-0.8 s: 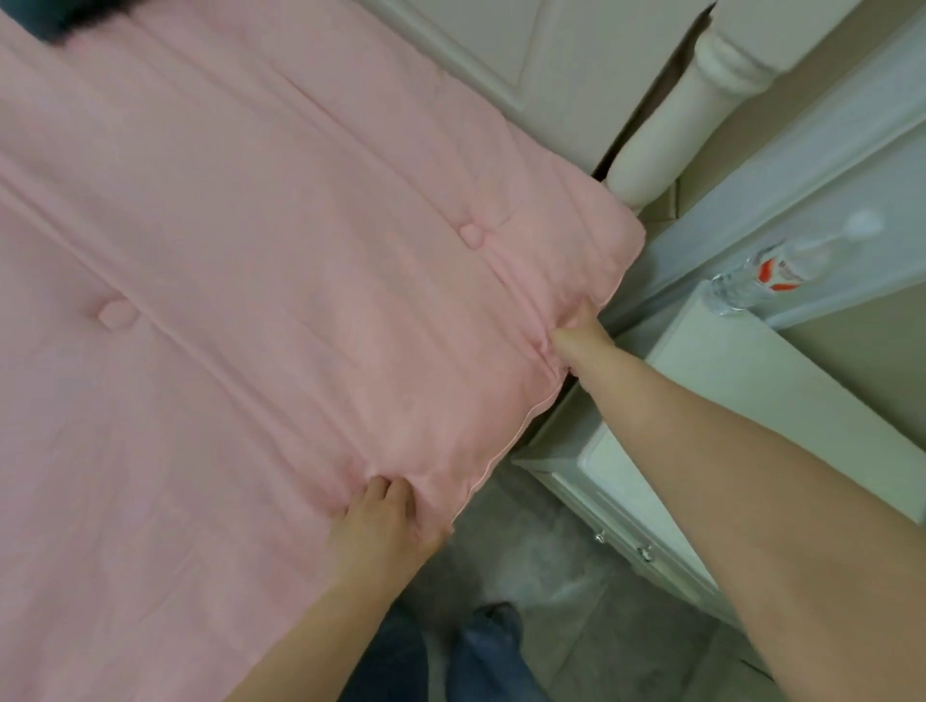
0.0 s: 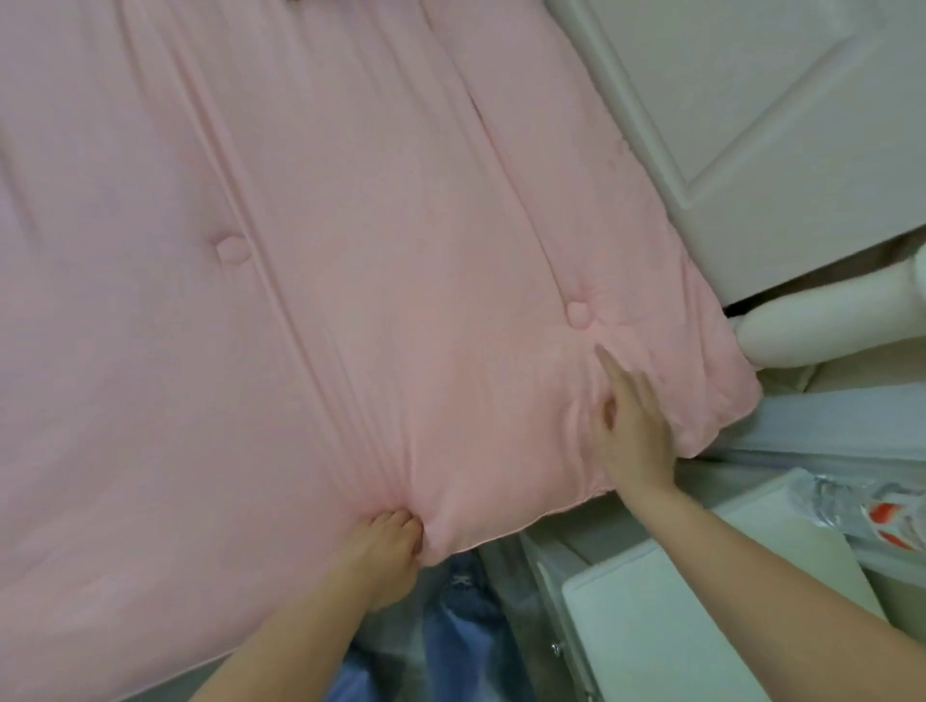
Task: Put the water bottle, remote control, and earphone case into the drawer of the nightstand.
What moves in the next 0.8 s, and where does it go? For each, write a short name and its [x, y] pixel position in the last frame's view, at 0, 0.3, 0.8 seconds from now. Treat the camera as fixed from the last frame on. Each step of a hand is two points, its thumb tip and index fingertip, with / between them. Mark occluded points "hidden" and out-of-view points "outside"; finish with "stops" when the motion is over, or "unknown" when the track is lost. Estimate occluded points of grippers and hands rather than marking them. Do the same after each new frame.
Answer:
pink quilted mattress pad: [297, 261] [265, 284] [198, 320]
left hand: [413, 554]/[411, 545] [284, 474]/[293, 468] [227, 679]/[183, 638]
right hand: [602, 400]/[604, 346] [336, 483]/[303, 426] [372, 660]/[320, 583]

